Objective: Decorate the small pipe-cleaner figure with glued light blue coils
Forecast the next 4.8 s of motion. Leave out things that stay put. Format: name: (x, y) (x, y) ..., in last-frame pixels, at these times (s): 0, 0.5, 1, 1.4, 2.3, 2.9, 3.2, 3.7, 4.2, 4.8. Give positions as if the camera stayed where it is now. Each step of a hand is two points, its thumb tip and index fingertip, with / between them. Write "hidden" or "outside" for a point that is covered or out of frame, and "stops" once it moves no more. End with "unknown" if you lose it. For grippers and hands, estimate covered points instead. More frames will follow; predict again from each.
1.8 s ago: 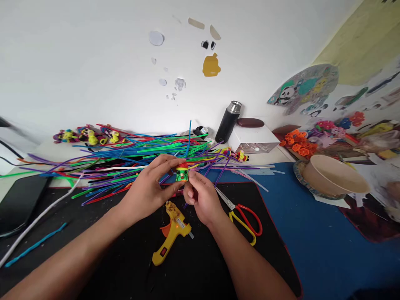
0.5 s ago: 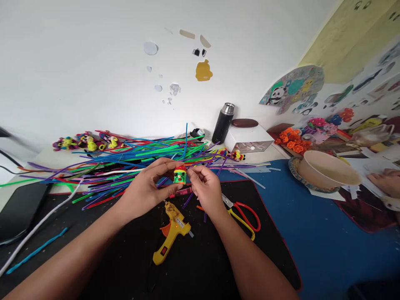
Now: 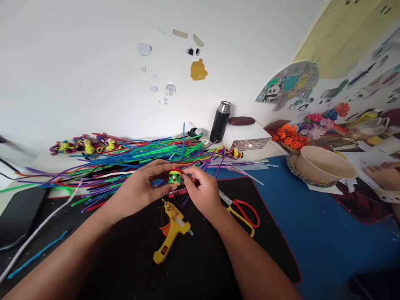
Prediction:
right hand: (183, 174)/(180, 175) (183, 177)/(176, 168) (184, 178)/(176, 173) (184, 174)/(178, 170) (185, 170)/(181, 170) (184, 171)/(184, 175) (187, 168)/(184, 172) (183, 170)/(181, 175) (189, 166)/(193, 175) (188, 167)/(192, 176)

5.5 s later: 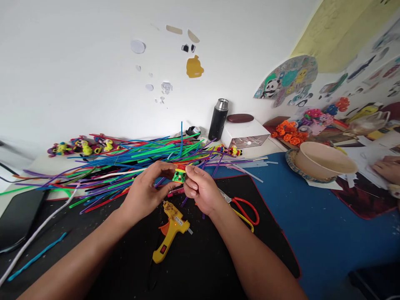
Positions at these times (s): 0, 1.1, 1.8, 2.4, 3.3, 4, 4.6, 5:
small green pipe-cleaner figure with red and yellow hat: (179, 174) (180, 175) (180, 174) (178, 175) (176, 175) (166, 165) (170, 170) (170, 171)
left hand: (180, 181)/(176, 171) (179, 181)/(177, 172) (179, 182)/(178, 170) (182, 184)/(182, 164) (180, 183)/(180, 168) (171, 171)/(171, 161) (172, 180)/(175, 165) (171, 180)/(175, 165)
right hand: (186, 166)/(189, 174) (186, 166)/(189, 176) (186, 166)/(188, 174) (183, 168)/(185, 174) (181, 169)/(182, 172) (181, 171)/(180, 167) (179, 175)/(176, 176) (180, 174)/(177, 171)

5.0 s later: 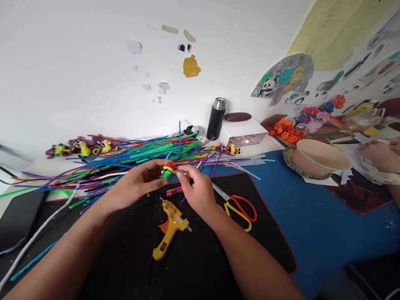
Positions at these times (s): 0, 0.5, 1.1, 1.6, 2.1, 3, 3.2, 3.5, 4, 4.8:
small green pipe-cleaner figure with red and yellow hat: (168, 170) (139, 151) (133, 152) (134, 153) (137, 153) (133, 153) (137, 153) (144, 158) (149, 163) (155, 165)
scissors with red and yellow handles: (234, 206) (234, 206) (230, 206) (232, 214) (242, 230) (153, 217) (151, 215) (142, 212) (136, 207) (135, 212)
left hand: (169, 179)/(173, 164) (146, 160)/(144, 147) (141, 162)/(140, 145) (139, 163)/(141, 147) (143, 165)/(142, 148) (136, 160)/(139, 147) (141, 162)/(143, 149) (148, 168)/(151, 153) (152, 171)/(154, 158) (158, 174)/(159, 160)
right hand: (179, 173)/(176, 170) (171, 187)/(169, 188) (237, 215)/(232, 199) (239, 221)/(234, 209) (241, 222)/(241, 227) (176, 194)/(162, 197) (161, 197)/(163, 196) (149, 190)/(159, 190) (148, 183)/(159, 187) (150, 186)/(162, 191)

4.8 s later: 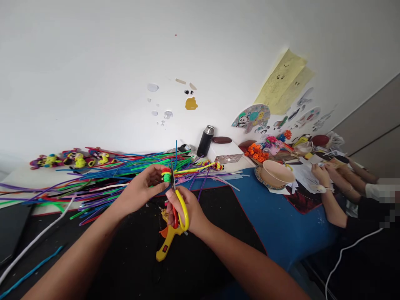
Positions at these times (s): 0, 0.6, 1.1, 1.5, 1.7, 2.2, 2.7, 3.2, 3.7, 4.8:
small green pipe-cleaner figure with red and yellow hat: (166, 176) (168, 178) (168, 177) (166, 174) (168, 176) (177, 183) (179, 186) (181, 186) (181, 185) (181, 197)
scissors with red and yellow handles: (177, 199) (177, 201) (185, 198) (214, 210) (220, 220) stops
left hand: (171, 182)/(168, 172) (173, 185)/(171, 175) (171, 181)/(170, 173) (164, 176)/(169, 172) (166, 177)/(171, 173) (176, 185)/(180, 179) (179, 188)/(182, 184) (183, 189)/(185, 185) (181, 192)/(184, 179) (182, 191)/(184, 188)
right hand: (168, 190)/(168, 197) (163, 194)/(169, 199) (176, 192)/(181, 201) (207, 213)/(210, 210) (221, 224)/(218, 216) (187, 186)/(184, 198) (186, 183)/(184, 195) (187, 184)/(184, 197) (188, 184)/(185, 194) (185, 199)/(187, 210)

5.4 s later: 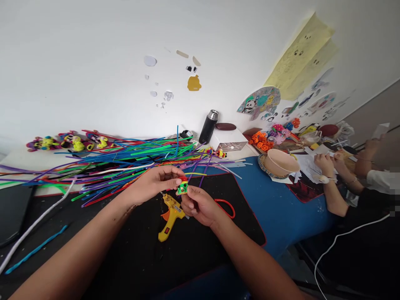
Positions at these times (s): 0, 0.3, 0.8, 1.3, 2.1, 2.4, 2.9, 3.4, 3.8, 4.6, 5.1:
small green pipe-cleaner figure with red and yellow hat: (182, 187) (182, 187) (188, 186) (188, 187) (190, 189) (193, 186) stops
left hand: (185, 181)/(186, 178) (186, 181)/(185, 179) (186, 200)/(191, 179) (189, 195)/(192, 184) (191, 195)/(195, 184) (194, 191)/(190, 181) (195, 192)/(189, 185) stops
right hand: (186, 187)/(190, 200) (186, 189)/(189, 200) (192, 187)/(192, 202) (194, 187)/(189, 199) (194, 183)/(190, 200) (196, 180)/(192, 196) stops

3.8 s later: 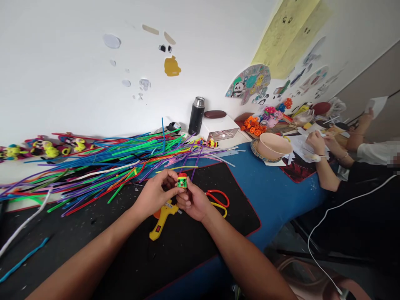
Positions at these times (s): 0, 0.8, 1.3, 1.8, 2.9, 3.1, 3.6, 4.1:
small green pipe-cleaner figure with red and yellow hat: (182, 182) (182, 181) (182, 181) (183, 181) (176, 179) (176, 180) (159, 181) (130, 212)
left hand: (184, 187)/(178, 181) (184, 188)/(178, 182) (184, 188)/(178, 182) (183, 188)/(177, 182) (177, 185)/(180, 173) (177, 186)/(180, 173) (162, 187)/(162, 173) (137, 213)/(136, 200)
right hand: (185, 174)/(180, 190) (185, 174)/(183, 192) (186, 173)/(183, 192) (186, 173)/(183, 191) (182, 182)/(180, 192) (182, 182)/(180, 193) (181, 183)/(174, 191) (180, 185)/(174, 192)

